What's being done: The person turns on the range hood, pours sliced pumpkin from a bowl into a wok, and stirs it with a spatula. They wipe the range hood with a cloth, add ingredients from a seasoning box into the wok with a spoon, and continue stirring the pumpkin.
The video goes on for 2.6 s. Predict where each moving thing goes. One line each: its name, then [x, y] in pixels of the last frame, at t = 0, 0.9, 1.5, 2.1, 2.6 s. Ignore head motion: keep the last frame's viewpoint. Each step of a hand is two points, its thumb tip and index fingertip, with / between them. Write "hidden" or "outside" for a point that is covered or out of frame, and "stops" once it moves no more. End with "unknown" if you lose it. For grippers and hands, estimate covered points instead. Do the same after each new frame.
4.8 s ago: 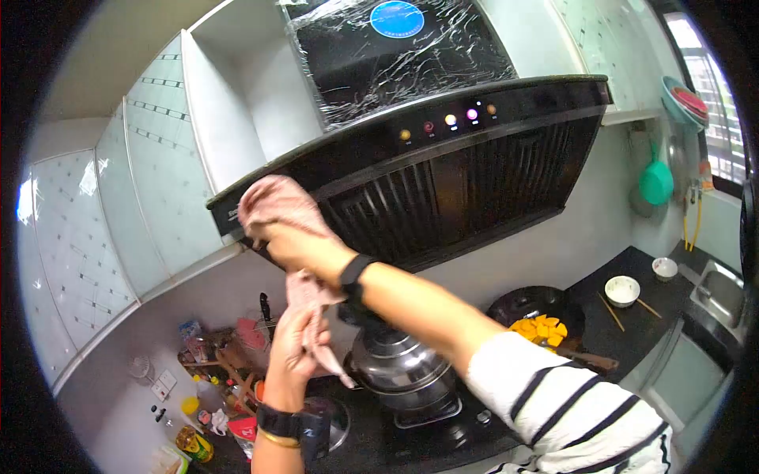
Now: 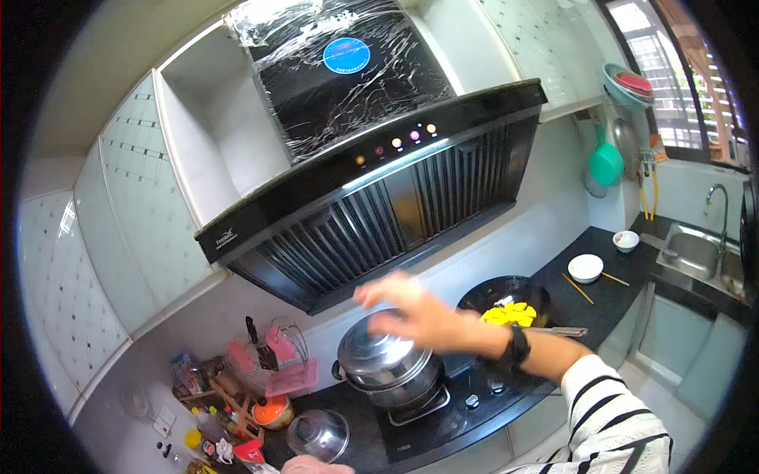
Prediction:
pink cloth: [304, 467] [526, 418] [559, 373] [663, 276] [622, 260]
left hand: outside [483, 439]/[475, 423] [522, 396]/[501, 375] [581, 369]/[576, 366] [565, 363]/[564, 365]
right hand: [375, 325]/[369, 306] [534, 407]/[526, 395] [561, 427]/[547, 365] [667, 279]/[665, 270] [582, 314]/[566, 314]

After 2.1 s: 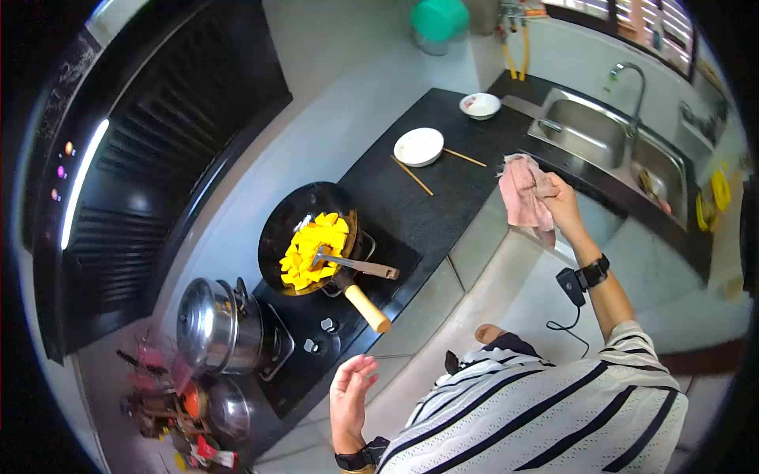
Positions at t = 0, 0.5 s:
pink cloth: [524, 196] [450, 159]
left hand: [362, 372]/[364, 356] [364, 332]/[374, 323]
right hand: [536, 194]/[533, 179] [388, 248]/[360, 253]

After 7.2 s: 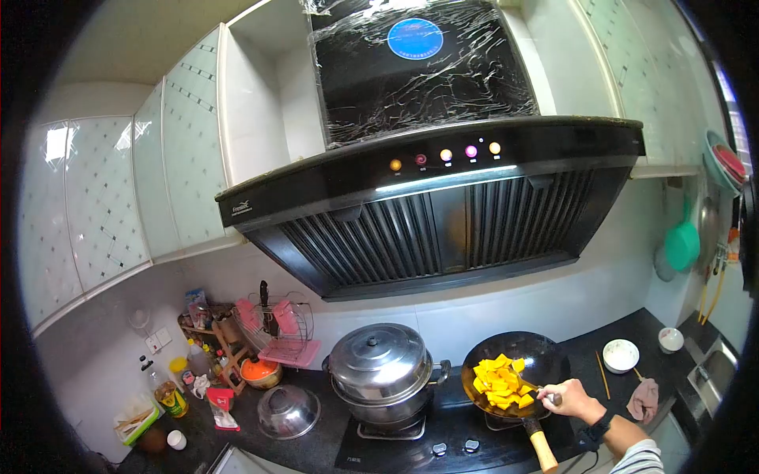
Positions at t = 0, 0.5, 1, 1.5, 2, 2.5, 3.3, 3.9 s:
metal spatula with brown handle: hidden hidden [569, 373] [579, 386] [591, 374] [540, 380] [576, 381] [557, 378]

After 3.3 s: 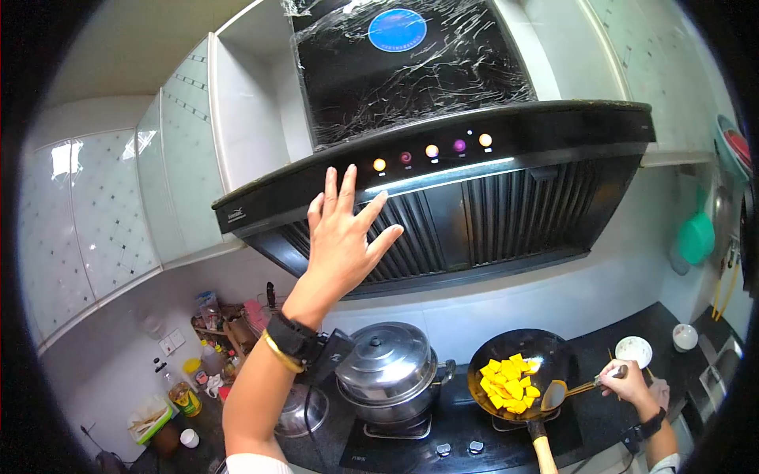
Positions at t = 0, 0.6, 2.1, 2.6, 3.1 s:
metal spatula with brown handle: [581, 387] [563, 382] hidden [547, 378] [582, 372]
right hand: [604, 373]/[604, 376] [580, 359]/[582, 368] unknown

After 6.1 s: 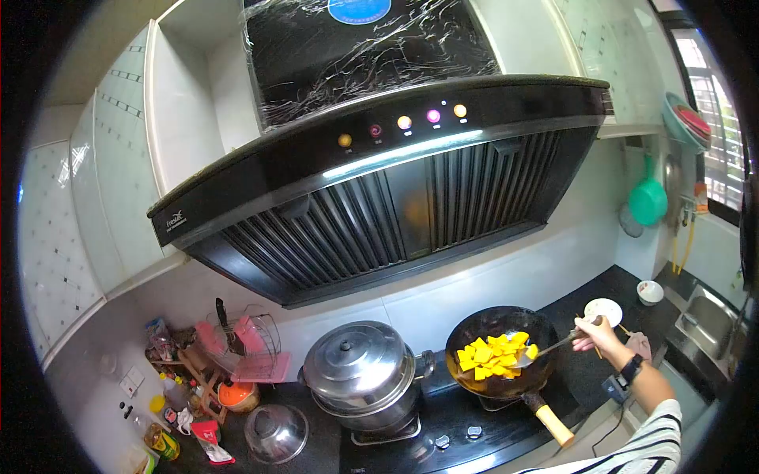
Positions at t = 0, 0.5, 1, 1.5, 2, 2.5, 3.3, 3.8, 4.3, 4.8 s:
metal spatula with brown handle: hidden hidden [558, 368] [552, 340] [542, 333] [524, 351] [542, 364] [567, 323] [553, 353] [546, 346]
sliced pumpkin pieces: hidden hidden [511, 353] [507, 351] [498, 356] [503, 367] [509, 358] [509, 357] [500, 377] [498, 364]

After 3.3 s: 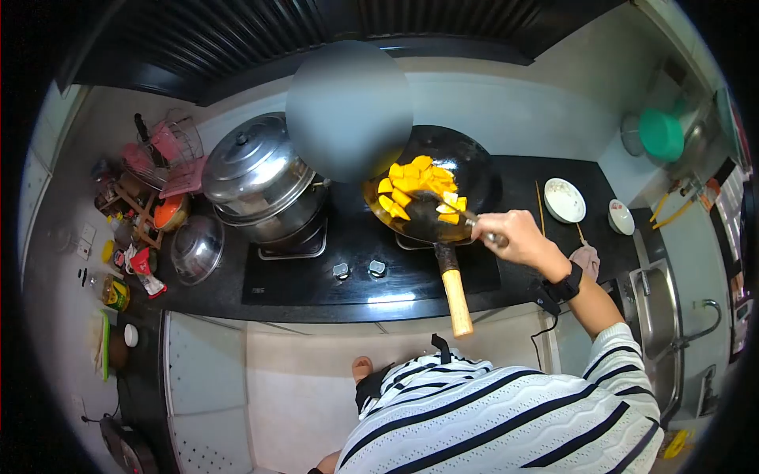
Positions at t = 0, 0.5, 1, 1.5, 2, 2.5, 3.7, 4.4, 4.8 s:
metal spatula with brown handle: [463, 216] [516, 181] [481, 208] [478, 195] [525, 180] [468, 197] [530, 170] [469, 220] [461, 194]
sliced pumpkin pieces: [420, 188] [429, 189] [402, 210] [412, 194] [417, 189] [405, 194] [447, 182] [413, 196] [423, 183]
left hand: [374, 452]/[382, 449] [356, 444]/[356, 437] [315, 328]/[311, 309] [292, 354]/[292, 345] [285, 353]/[292, 349] [293, 351]/[299, 349] [299, 344]/[305, 340] [291, 354]/[296, 352] [298, 353]/[304, 352]
right hand: [488, 235]/[483, 231] [546, 172]/[542, 168] [522, 216]/[519, 213] [515, 155]/[510, 175] [554, 149]/[552, 161] [495, 199]/[497, 202] [549, 138]/[548, 151] [503, 248]/[496, 244] [489, 210]/[484, 206]

